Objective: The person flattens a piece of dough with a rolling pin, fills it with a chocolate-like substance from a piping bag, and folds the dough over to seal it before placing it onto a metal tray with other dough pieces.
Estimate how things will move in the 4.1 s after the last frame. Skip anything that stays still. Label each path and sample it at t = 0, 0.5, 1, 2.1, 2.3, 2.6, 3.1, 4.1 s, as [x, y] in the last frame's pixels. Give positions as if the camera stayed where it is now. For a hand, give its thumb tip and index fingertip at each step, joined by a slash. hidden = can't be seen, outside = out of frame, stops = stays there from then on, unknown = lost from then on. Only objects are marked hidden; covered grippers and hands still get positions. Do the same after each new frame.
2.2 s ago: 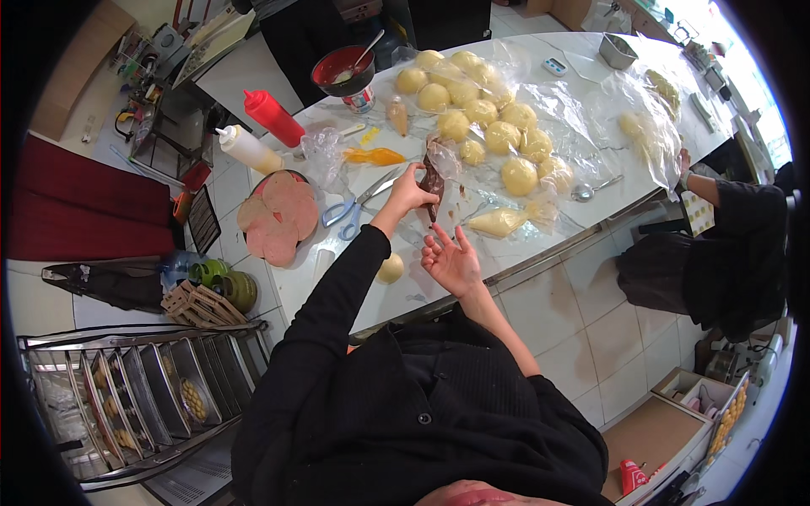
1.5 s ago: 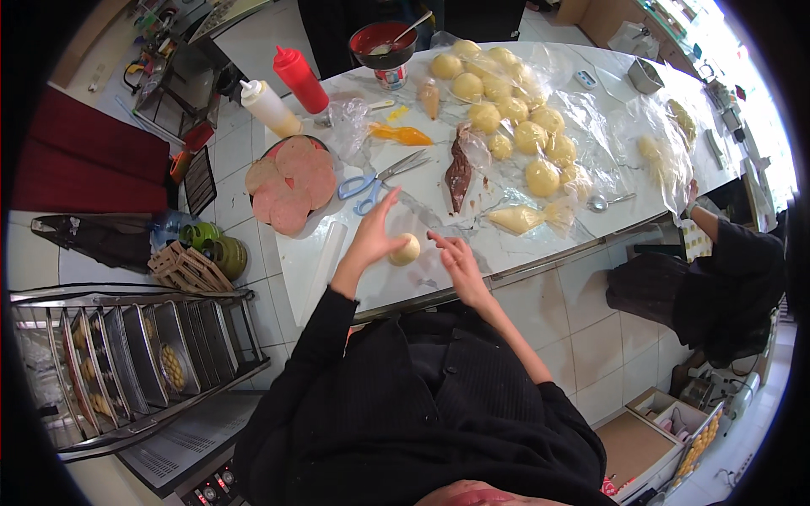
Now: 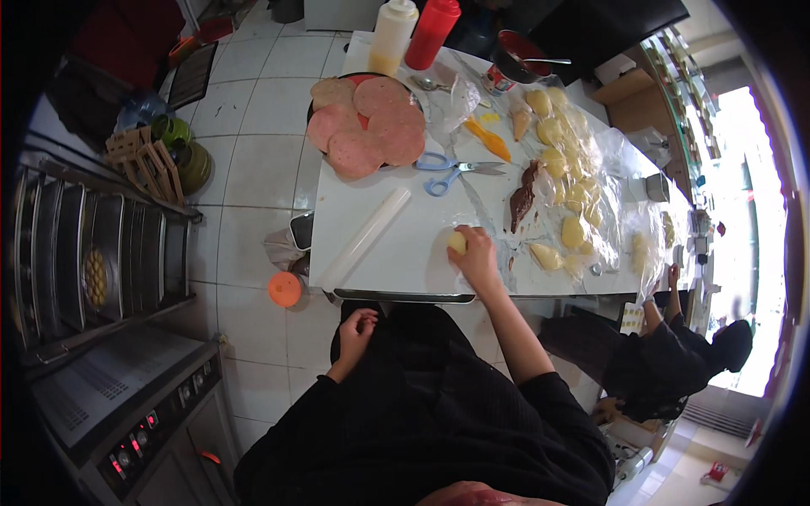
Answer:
small dough ball with chocolate mark: [457, 242] [503, 274] [483, 353] [356, 252] [359, 246] [354, 253] hidden hidden
metal baking tray with dough pieces: [402, 297] [397, 277] [392, 303] [394, 332] [396, 330] [394, 331] [395, 304] [396, 294]
left hand: [372, 321]/[374, 313] [384, 277]/[383, 272] [381, 372]/[377, 367] [393, 417]/[391, 417] [394, 417]/[392, 415] [393, 419]/[392, 416] [387, 387]/[384, 382] [358, 357]/[357, 348]
right hand: [451, 248]/[459, 225] [504, 279]/[497, 256] [483, 358]/[473, 343] [360, 255]/[345, 237] [367, 251]/[348, 237] [370, 257]/[352, 242] [475, 328]/[477, 326] [491, 375]/[490, 374]

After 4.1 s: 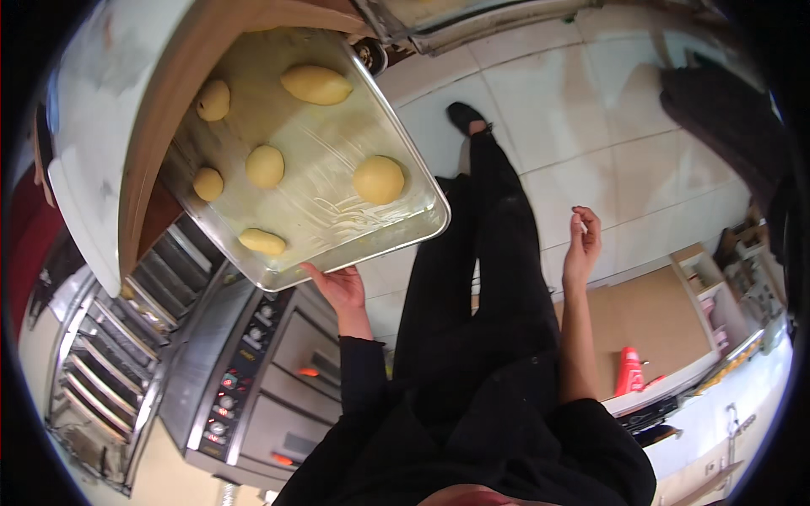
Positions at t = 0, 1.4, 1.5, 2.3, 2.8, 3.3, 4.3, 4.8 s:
metal baking tray with dough pieces: [285, 152] [241, 203] stops
white rolling pin: [89, 242] [89, 242] [89, 242] [89, 242] [89, 242] [89, 242] [89, 242] [106, 214]
left hand: [302, 264]/[314, 241] [290, 212]/[295, 194] [292, 231]/[291, 208] [722, 130]/[710, 76] [647, 413]/[666, 386] [614, 441]/[636, 426] [109, 246]/[86, 237] [138, 252]/[120, 252]
right hand: [574, 216]/[575, 211] [694, 89]/[638, 44] [694, 10]/outside [658, 296]/[652, 287] [557, 365]/[554, 360] [592, 385]/[587, 381] unknown

